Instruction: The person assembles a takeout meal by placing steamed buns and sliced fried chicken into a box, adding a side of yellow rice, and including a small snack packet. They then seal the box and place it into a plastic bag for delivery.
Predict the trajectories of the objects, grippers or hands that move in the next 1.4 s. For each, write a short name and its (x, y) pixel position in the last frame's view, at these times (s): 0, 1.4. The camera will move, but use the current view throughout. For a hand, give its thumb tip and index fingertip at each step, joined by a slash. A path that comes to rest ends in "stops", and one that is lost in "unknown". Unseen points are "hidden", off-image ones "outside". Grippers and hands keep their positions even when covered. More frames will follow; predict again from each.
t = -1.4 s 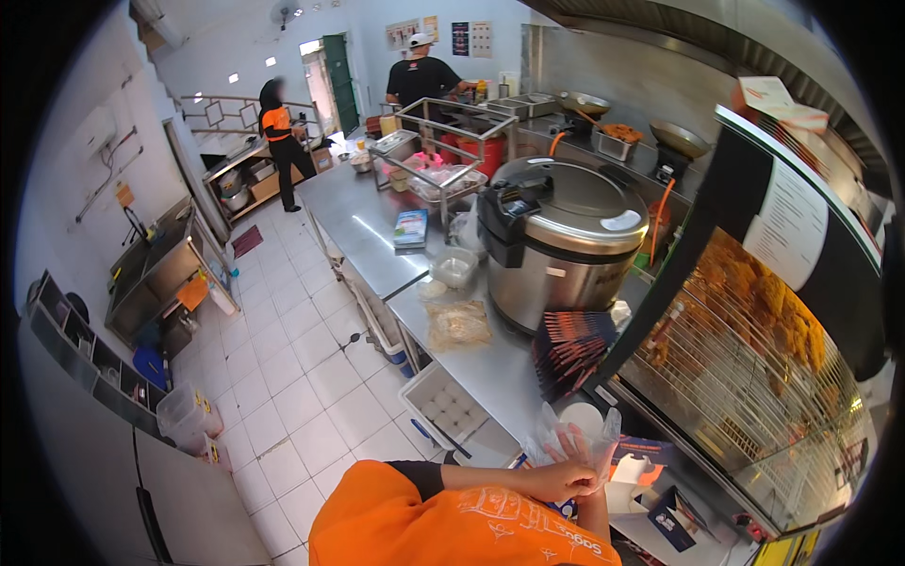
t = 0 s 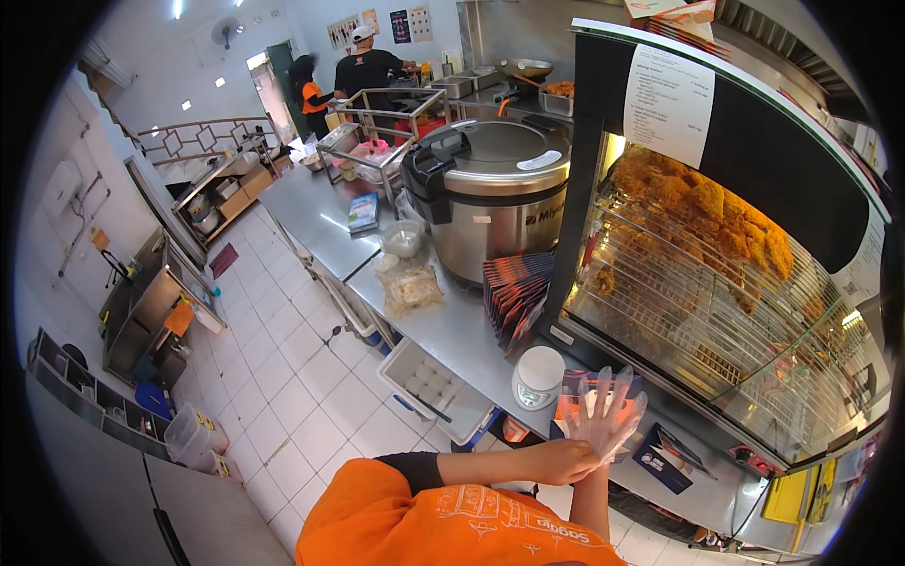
left hand: (586, 472)/(589, 466) (637, 463)/(641, 456)
right hand: (639, 415)/(627, 385) (688, 540)/(763, 474)

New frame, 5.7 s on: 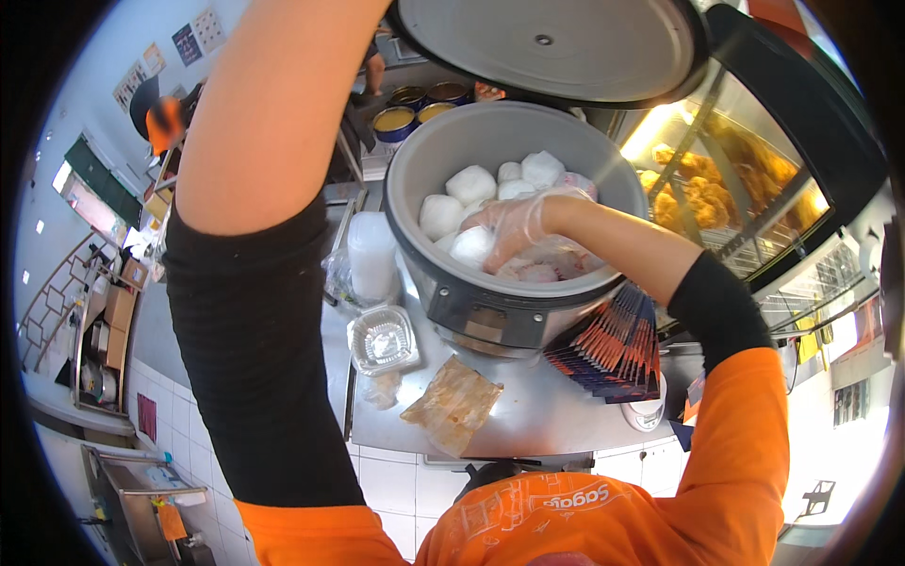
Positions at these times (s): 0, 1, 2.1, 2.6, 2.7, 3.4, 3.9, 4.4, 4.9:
orange and navy takeout box: (693, 403) (693, 403) (696, 396) (691, 399) (689, 392) (707, 390) stops
orange and navy takeout box: hidden (768, 384) (768, 384) (768, 384) (768, 384) (768, 384) (749, 353) (742, 380) (742, 380)
white wrapped rice ball: (474, 246) (672, 449) (676, 437) (699, 408) stops
white wrapped rice ball: hidden (700, 449) (701, 423) (750, 398) (747, 386) (733, 368) (736, 351) (741, 380) (741, 380)
rice cooker lid: (544, 37) (614, 216) stops
sliding glass door: hidden (732, 255) (732, 255) (732, 255) (732, 255) (732, 255) (732, 255) (732, 255) (765, 268)
left hand: outside (674, 481)/(696, 437) (681, 455)/(675, 407) (678, 450)/(690, 421) (673, 442)/(687, 420) (706, 414)/(716, 398) (710, 390)/(718, 383) (711, 328)/(696, 310) (738, 339)/(739, 302)
right hand: (492, 283)/(466, 225) (711, 465)/(678, 432) (694, 432)/(695, 409) (738, 400)/(753, 391) (734, 395)/(744, 386) (744, 355)/(734, 356) (730, 362)/(737, 344) (744, 398)/(742, 390) (778, 400)/(783, 392)

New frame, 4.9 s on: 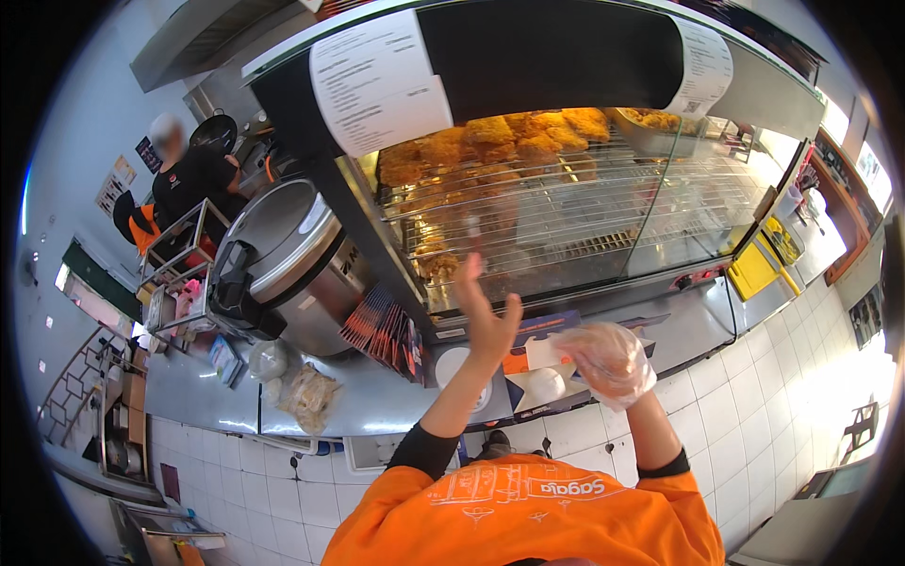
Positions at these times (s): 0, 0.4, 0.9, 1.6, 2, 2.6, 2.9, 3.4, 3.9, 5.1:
fried chicken cutlet: hidden hidden hidden hidden (506, 135) (779, 362) (791, 464) (788, 356) (745, 265) (757, 296)
fried chicken cutlet: hidden hidden hidden hidden (475, 141) (778, 390) (792, 474) (817, 349) (770, 231) (787, 241)
sliding glass door: (568, 209) (703, 187) (703, 187) (703, 187) (703, 187) (687, 194) (658, 213) (646, 210) hidden hidden
left hand: (513, 297)/(477, 259) (503, 374)/(473, 335) (426, 422)/(413, 399) (452, 412)/(455, 395) (452, 405)/(456, 392) (587, 214)/(570, 182) (595, 214)/(574, 195) (528, 233)/(481, 258) (760, 287)/(765, 262) (726, 287)/(717, 275)
right hand: (573, 354)/(562, 342) (450, 138)/(465, 109) (493, 59)/(503, 64) (439, 146)/(453, 120) (526, 79)/(503, 84) (796, 398)/(789, 360) (800, 479)/(799, 459) (794, 360)/(794, 353) (739, 282)/(736, 256) (769, 288)/(765, 277)

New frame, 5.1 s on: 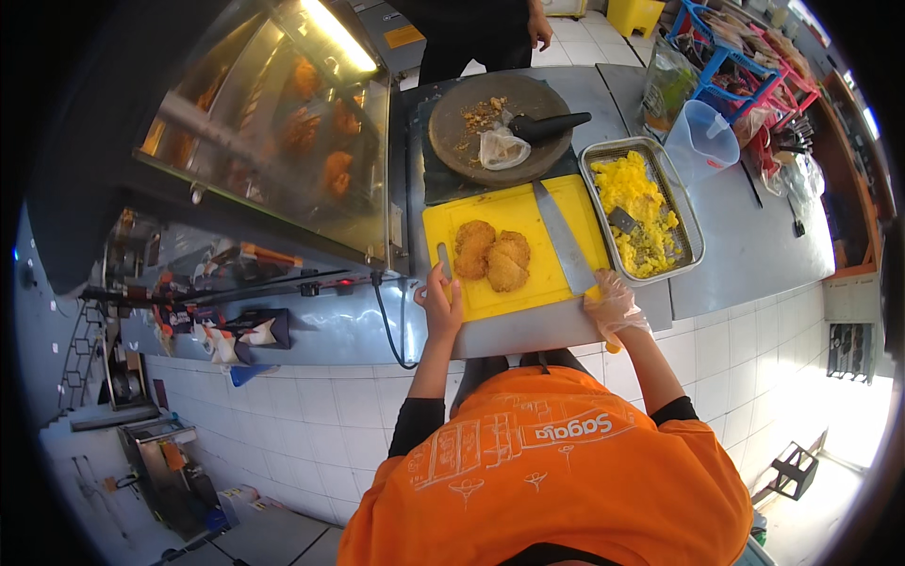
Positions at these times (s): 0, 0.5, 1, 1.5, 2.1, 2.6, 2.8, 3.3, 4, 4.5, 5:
yellow-handled knife: (573, 259) (507, 289) (494, 290) (498, 318) (499, 313) (502, 302) (499, 304) (502, 303) (511, 293) (491, 311) (477, 330)
yellow cutting board: (515, 248) (489, 291) stops
left hand: (457, 282)/(442, 263) (444, 284)/(421, 262) (455, 220)/(456, 208) (478, 262)/(481, 248) (484, 252)/(486, 234) (486, 235)/(488, 219) (486, 240)/(488, 227) (491, 232)/(494, 217) (495, 233)/(496, 220) (474, 232)/(481, 216) (456, 261)/(458, 244)
right hand: (587, 297)/(598, 273) (550, 317)/(557, 309) (542, 308)/(537, 302) (549, 346)/(548, 331) (549, 341)/(546, 323) (559, 337)/(553, 323) (561, 340)/(550, 321) (548, 329)/(550, 319) (565, 322)/(557, 309) (542, 347)/(548, 341) (517, 372)/(525, 353)

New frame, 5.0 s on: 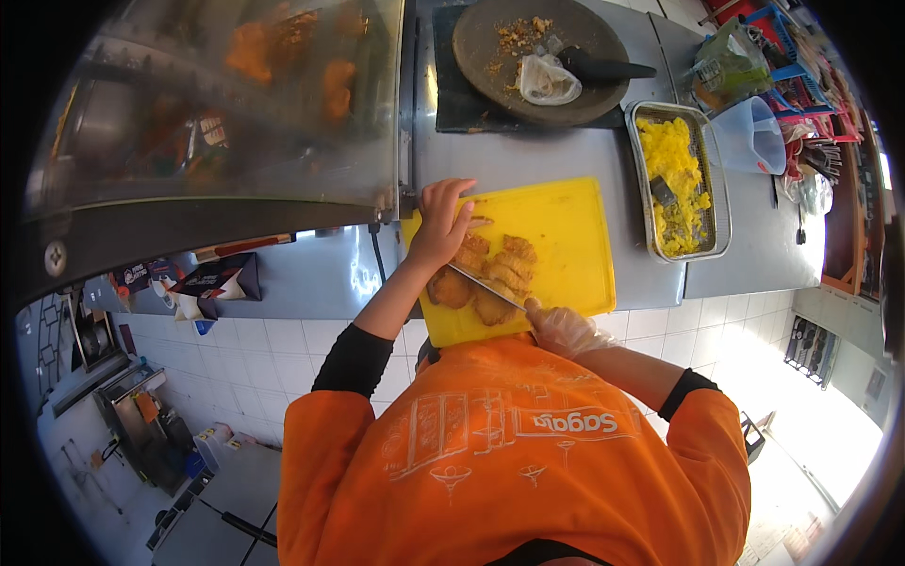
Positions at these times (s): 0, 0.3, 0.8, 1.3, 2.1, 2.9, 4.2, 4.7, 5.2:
orange and navy takeout box: (226, 279) (226, 279) (226, 279) (226, 279) (226, 279) (226, 279) (226, 279) (234, 255) (240, 260)
fried chicken cutlet: (505, 280) (505, 280) (505, 280) (505, 280) (505, 280) (505, 280) (516, 282) (291, 325) (253, 278)
yellow-handled knife: (495, 291) (500, 288) (494, 301) (497, 302) (479, 309) (506, 313) (576, 256) stops
left hand: (471, 203)/(474, 183) (478, 203)/(483, 185) (484, 213)/(493, 192) (486, 216)/(491, 193) (479, 229)/(488, 205) (505, 258)/(528, 249) (323, 333)/(323, 319) (252, 263)/(213, 244) (260, 277)/(226, 257)
right hand: (527, 334)/(534, 311) (528, 320)/(536, 300) (524, 330)/(522, 315) (525, 334)/(526, 328) (520, 346)/(516, 333) (527, 334)/(532, 327) (509, 275)/(514, 255) (311, 317)/(311, 283) (262, 283)/(248, 259)

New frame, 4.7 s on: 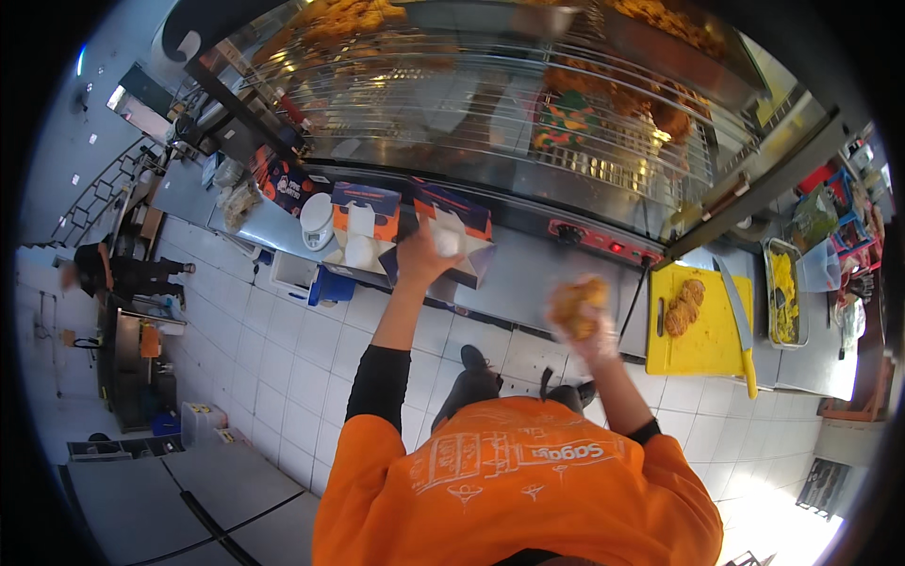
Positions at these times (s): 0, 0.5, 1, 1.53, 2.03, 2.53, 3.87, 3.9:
orange and navy takeout box: (362, 231) (362, 231) (365, 233) (364, 230) (374, 233) (401, 230) (390, 235) (389, 236)
orange and navy takeout box: (454, 235) (475, 240) (476, 242) (476, 242) (476, 242) (476, 242) (488, 251) (494, 256)
fried chicken cutlet: (577, 306) (486, 263) stops
fried chicken cutlet: (684, 307) (684, 307) (684, 307) (683, 316) (667, 321) (394, 258) (487, 308) (487, 308)
left hand: (456, 256)/(422, 214) (461, 272)/(437, 233) (391, 268)/(375, 244) (365, 249)/(341, 226) (380, 266)/(346, 223) (398, 276)/(372, 233) (354, 269)/(357, 261) (361, 271)/(362, 261)
right hand: (587, 310)/(582, 285) (476, 275)/(477, 245) (637, 324)/(663, 291) (672, 313)/(683, 299) (684, 328)/(688, 311) (393, 275)/(388, 258) (509, 277)/(529, 264) (518, 284)/(539, 274)

